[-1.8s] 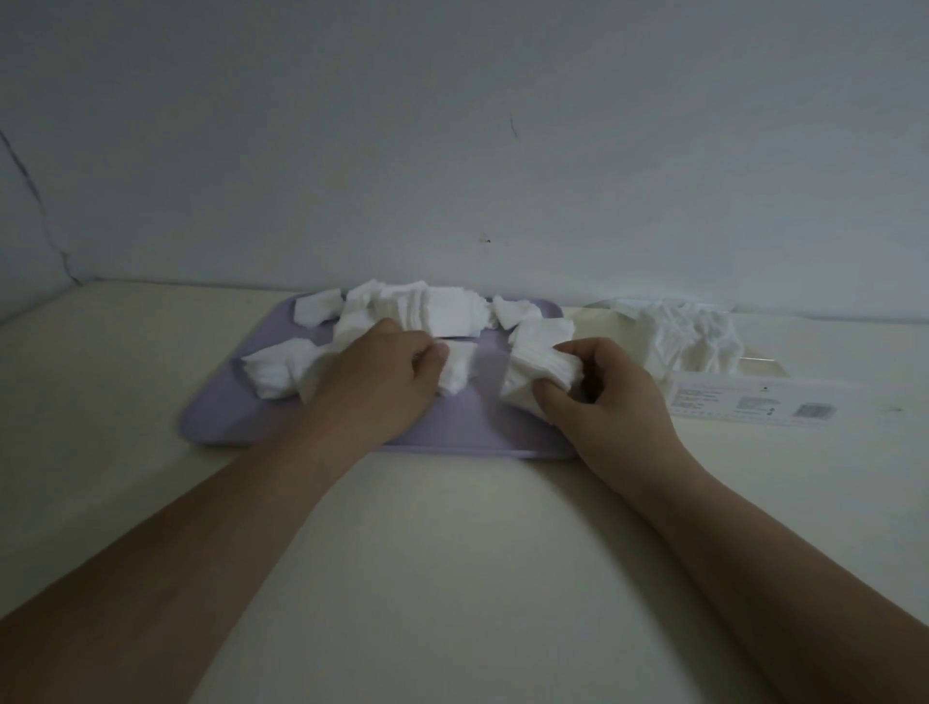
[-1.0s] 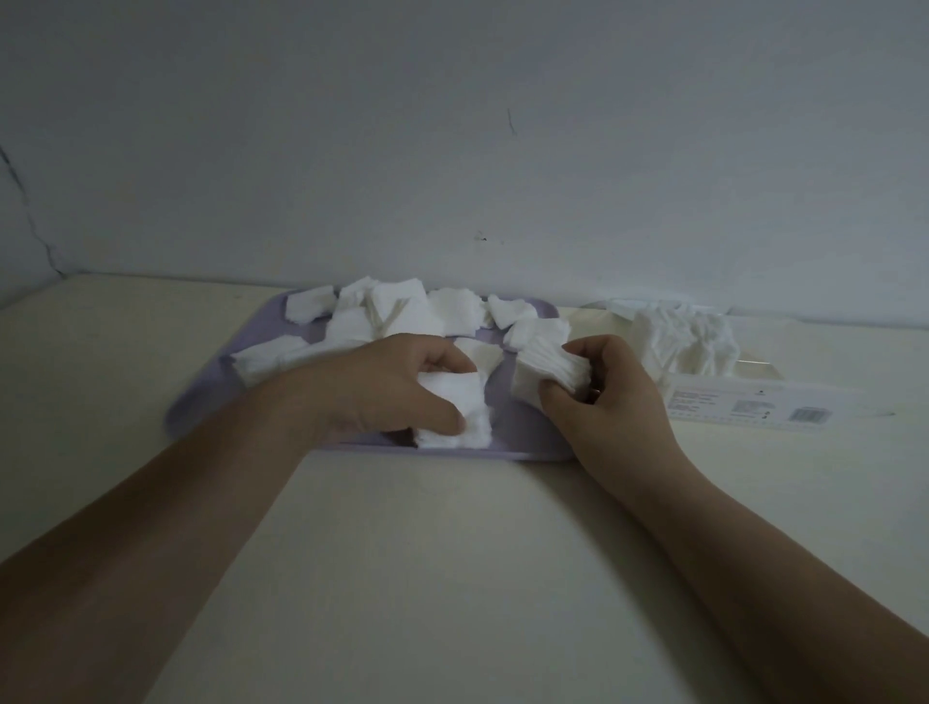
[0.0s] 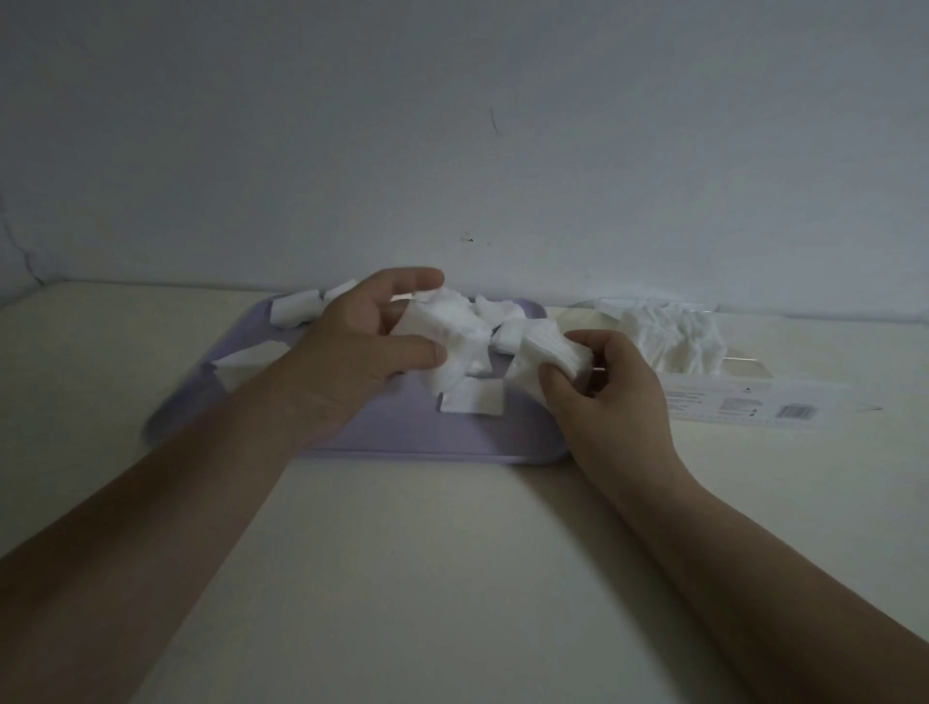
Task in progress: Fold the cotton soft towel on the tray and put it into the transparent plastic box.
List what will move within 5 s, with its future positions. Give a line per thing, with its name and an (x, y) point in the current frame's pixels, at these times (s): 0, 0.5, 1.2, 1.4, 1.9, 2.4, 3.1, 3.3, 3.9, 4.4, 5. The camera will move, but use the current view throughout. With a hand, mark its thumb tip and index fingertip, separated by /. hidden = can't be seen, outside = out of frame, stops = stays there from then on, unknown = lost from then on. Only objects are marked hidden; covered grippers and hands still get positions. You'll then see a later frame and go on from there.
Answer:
white cotton pad stack: (547, 360) (526, 371) (516, 392) (514, 389) (511, 395) (516, 388) (512, 375) (505, 373) (514, 369) (537, 369) (527, 372)
white cotton pad stack: (443, 340) (490, 401) (492, 399) (482, 392) (497, 405) (513, 402) hidden hidden hidden hidden hidden
white cotton pad: (473, 396) hidden hidden hidden hidden hidden hidden hidden hidden (483, 397) (506, 417)
left hand: (439, 355)/(444, 285) (485, 408)/(492, 361) (492, 387)/(490, 372) (473, 373)/(470, 358) (491, 399)/(493, 380) (497, 422)/(493, 345) (517, 416)/(511, 333) (516, 429)/(508, 334) (508, 399)/(486, 334) (477, 397)/(468, 368) (498, 414)/(502, 395)
right hand: (553, 365)/(565, 336) (531, 395)/(528, 360) (501, 422)/(502, 351) (500, 422)/(504, 351) (493, 450)/(502, 354) (543, 428)/(513, 349) (529, 378)/(507, 314) (528, 374)/(513, 304) (493, 409)/(513, 321) (534, 389)/(561, 344) (520, 406)/(535, 358)

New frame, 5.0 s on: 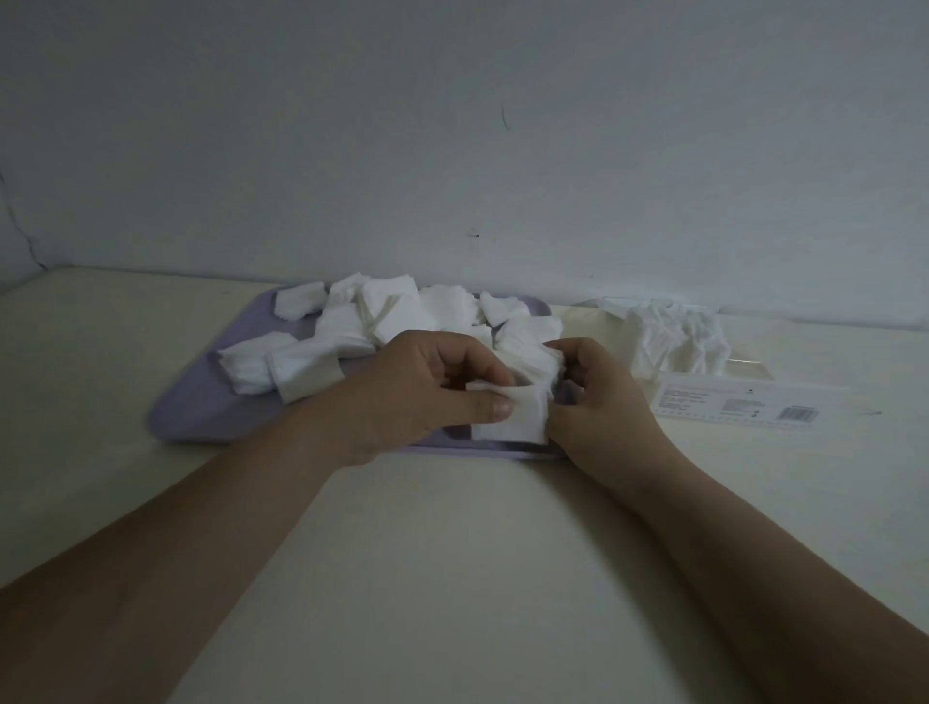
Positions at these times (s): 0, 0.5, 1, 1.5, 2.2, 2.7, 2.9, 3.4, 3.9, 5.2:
white cotton pad stack: (531, 369) (515, 384) (516, 384) (521, 382) (528, 349) (739, 259) (822, 280) (742, 342) (733, 347) (732, 347)
white cotton pad stack: (473, 335) (473, 335) (473, 335) (473, 335) (473, 335) (473, 335) (473, 335) (473, 335) (473, 335) (461, 376)
white cotton pad stack: (530, 329) (530, 329) (530, 329) (530, 329) (530, 329) (530, 329) (530, 329) (530, 329) (530, 329) (512, 338)
left hand: (502, 409)/(507, 391) (504, 408)/(478, 382) (513, 417)/(494, 379) (513, 417)/(504, 378) (523, 386)/(515, 324) (696, 276)/(691, 244) (684, 328)/(688, 295) (691, 356)/(689, 360) (698, 358)/(691, 372) (453, 382)/(464, 341)
right hand: (523, 402)/(539, 355) (496, 424)/(512, 371) (529, 421)/(524, 335) (554, 410)/(542, 326) (563, 384)/(536, 333) (744, 262)/(753, 255) (803, 279)/(832, 304) (761, 350)/(769, 336) (751, 362)/(747, 348) (517, 336)/(532, 321)

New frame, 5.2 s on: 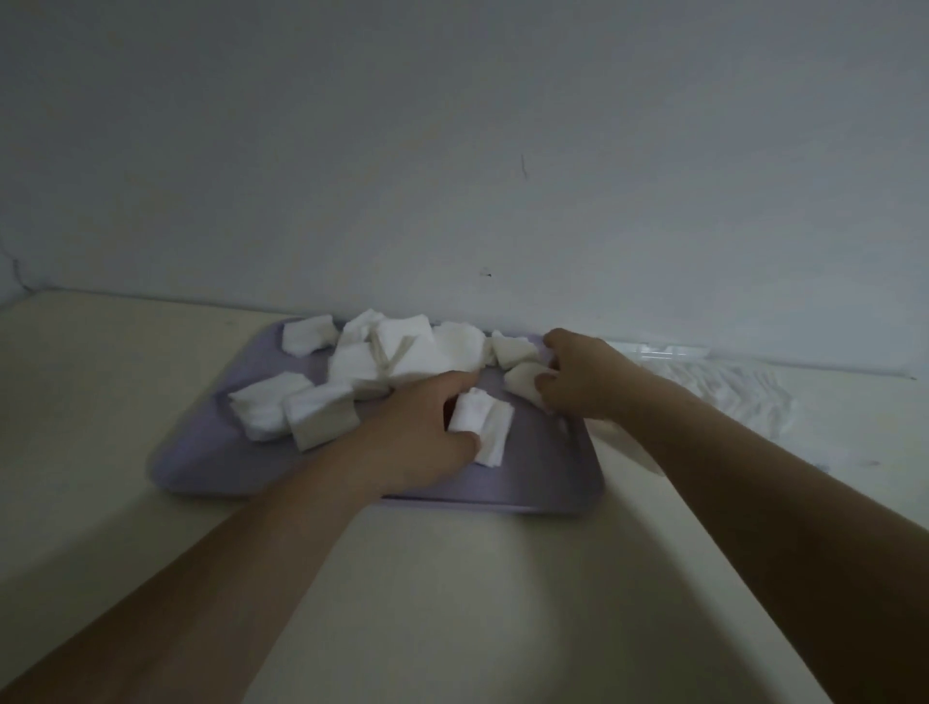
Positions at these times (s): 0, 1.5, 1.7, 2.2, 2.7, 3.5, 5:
white cotton pad stack: (482, 425) (514, 442) (512, 440) (518, 433) (510, 433) (526, 411) (861, 364)
white cotton pad stack: (528, 383) (523, 399) (517, 396) (528, 413) (515, 416) (525, 394) hidden
left hand: (475, 433)/(483, 388) (502, 444)/(504, 421) (499, 444)/(492, 423) (491, 400)/(497, 394) (473, 401)/(485, 418) (514, 435)/(506, 406) (760, 440)/(780, 395)
right hand: (535, 382)/(547, 365) (539, 427)/(531, 417) (540, 437)/(525, 417) (538, 450)/(523, 416) (539, 455)/(512, 389) (523, 434)/(530, 380) (831, 369)/(830, 385)

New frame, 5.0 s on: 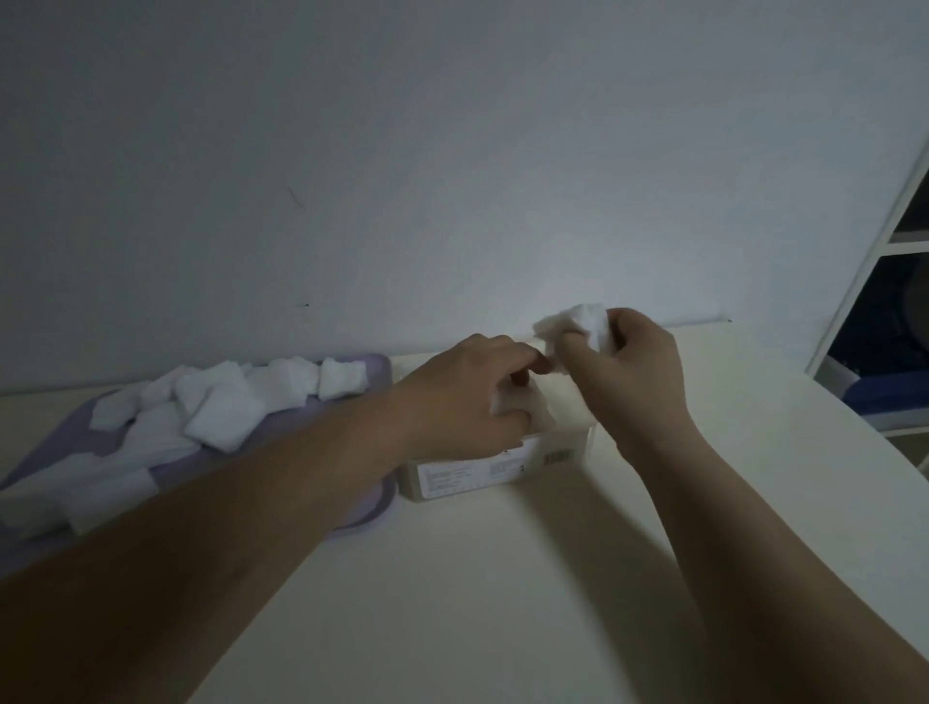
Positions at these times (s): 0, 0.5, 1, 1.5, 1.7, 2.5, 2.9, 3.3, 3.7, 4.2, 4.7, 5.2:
white cotton pad stack: (575, 328) (555, 365) (551, 364) (544, 363) (540, 376) (510, 397) stops
white cotton pad stack: (109, 499) (109, 499) (109, 499) (109, 499) (109, 499) (109, 499) (109, 499) (109, 499) (109, 499) (127, 479) (276, 411) (276, 471)
white cotton pad stack: (38, 498) (38, 498) (38, 498) (38, 498) (38, 498) (38, 498) (38, 498) (38, 498) (38, 498) (85, 477) (133, 455) (199, 454)
left hand: (527, 415)/(547, 368) (519, 393)/(508, 415) (521, 387)/(523, 405) (506, 390)/(525, 402) (513, 391)/(526, 398) (481, 421)/(467, 420) (468, 414)/(442, 419) (467, 409)/(461, 398) (259, 468)/(282, 426) (123, 494)/(128, 481) (141, 457)/(156, 453) (210, 464)/(204, 455)
right hand: (572, 336)/(581, 350) (541, 374)/(573, 395) (548, 372)/(554, 347) (542, 377)/(531, 344) (545, 378)/(532, 373) (548, 395)/(541, 410) (530, 379)/(528, 387) (511, 383)/(520, 402) (321, 481)/(318, 430) (171, 487)/(179, 412) (280, 433)/(271, 375) (268, 485)/(257, 450)

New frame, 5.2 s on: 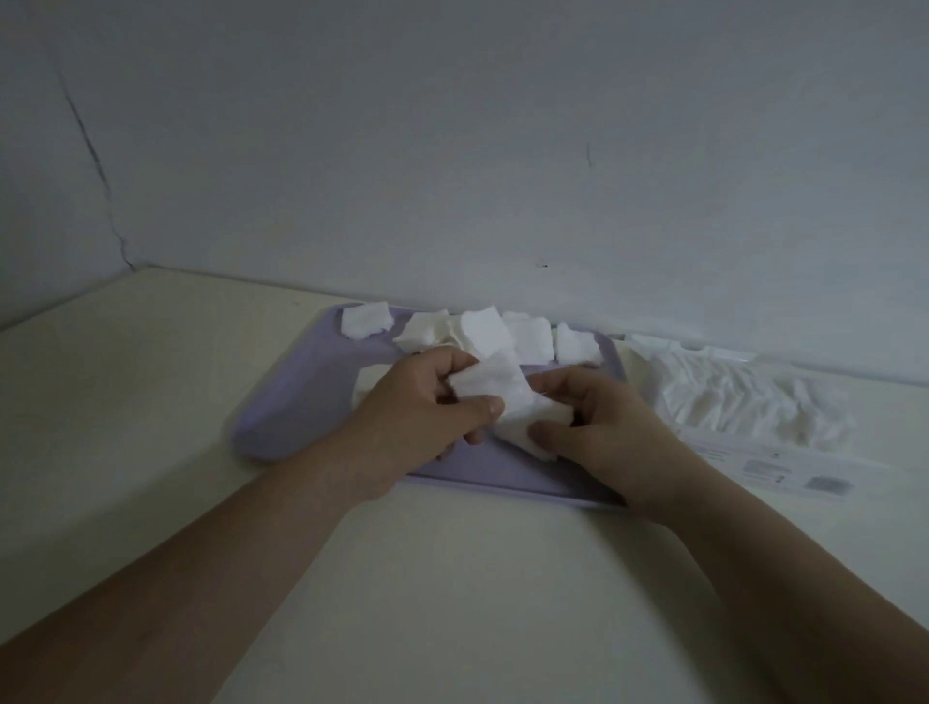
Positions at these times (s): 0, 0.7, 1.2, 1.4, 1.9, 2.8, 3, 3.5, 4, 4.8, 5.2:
white cotton pad stack: (540, 422) (526, 421) (526, 420) (519, 424) (507, 407) (524, 408) (537, 404) (504, 414) (513, 411) (510, 415) (531, 396)
white cotton pad stack: (491, 386) (514, 427) (524, 427) (516, 429) (505, 411) hidden hidden hidden hidden hidden hidden
white cotton pad stack: (372, 383) (372, 383) (372, 383) (372, 383) (372, 383) (397, 405) (485, 413) (493, 426) (512, 421) (509, 424) hidden
left hand: (495, 398)/(489, 388) (514, 430)/(502, 417) (506, 429)/(503, 417) (507, 431)/(494, 418) (496, 401)/(495, 401) (406, 435)/(399, 396) (482, 434)/(496, 388) (490, 440)/(477, 402) (508, 441)/(493, 405) (514, 437)/(502, 409) (425, 357)/(437, 339)
right hand: (531, 433)/(522, 397) (538, 410)/(526, 389) (539, 425)/(517, 390) (518, 388)/(508, 380) (496, 413)/(495, 378) (522, 401)/(521, 382) (519, 405)/(523, 377) (530, 423)/(514, 381) (535, 448)/(511, 373) (520, 386)/(508, 368) (524, 400)/(544, 356)

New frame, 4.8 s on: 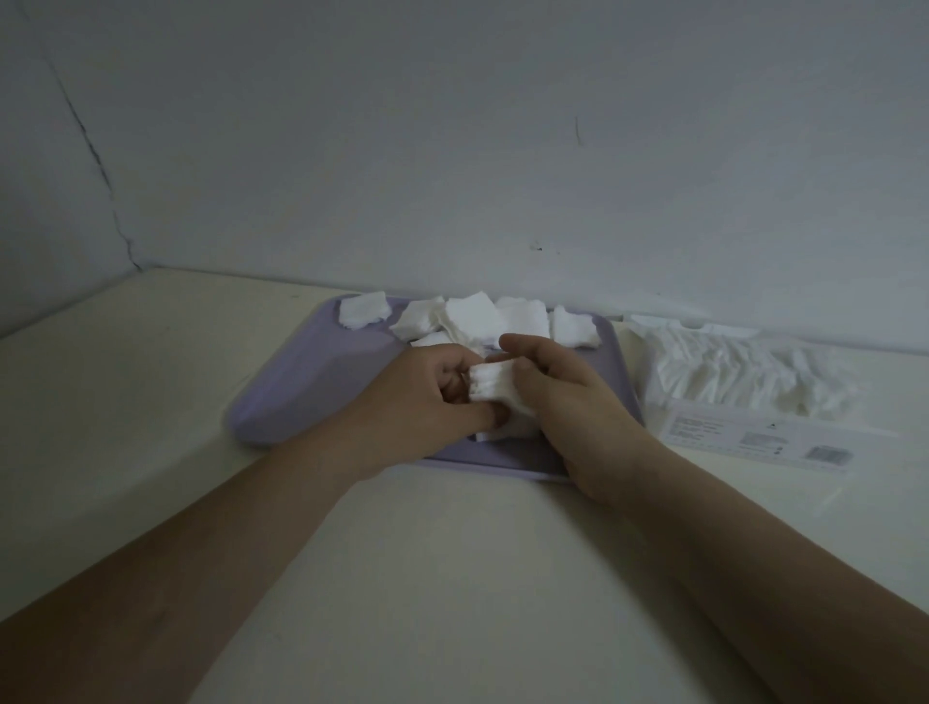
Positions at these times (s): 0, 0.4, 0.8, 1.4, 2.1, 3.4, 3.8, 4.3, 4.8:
white cotton pad stack: (501, 393) (522, 375) (533, 377) (536, 374) (512, 367) (501, 385) (498, 383) (566, 338) (747, 323)
white cotton pad stack: (437, 343) (444, 360) (458, 383) (444, 407) (487, 408) (492, 401) (493, 395) (606, 337) (879, 314)
left hand: (504, 415)/(493, 389) (417, 340)/(428, 322) (455, 362)/(429, 384) (461, 418)/(458, 401) (475, 421)/(480, 386) (494, 421)/(491, 388) (513, 419)/(506, 377) (564, 360)/(561, 328) (741, 314)/(734, 328)
right hand: (511, 364)/(500, 348) (515, 379)/(534, 335) (528, 389)/(542, 345) (521, 383)/(543, 343) (528, 401)/(521, 356) (504, 364)/(510, 332) (508, 373)/(503, 334) (583, 368)/(568, 321) (759, 323)/(746, 327)

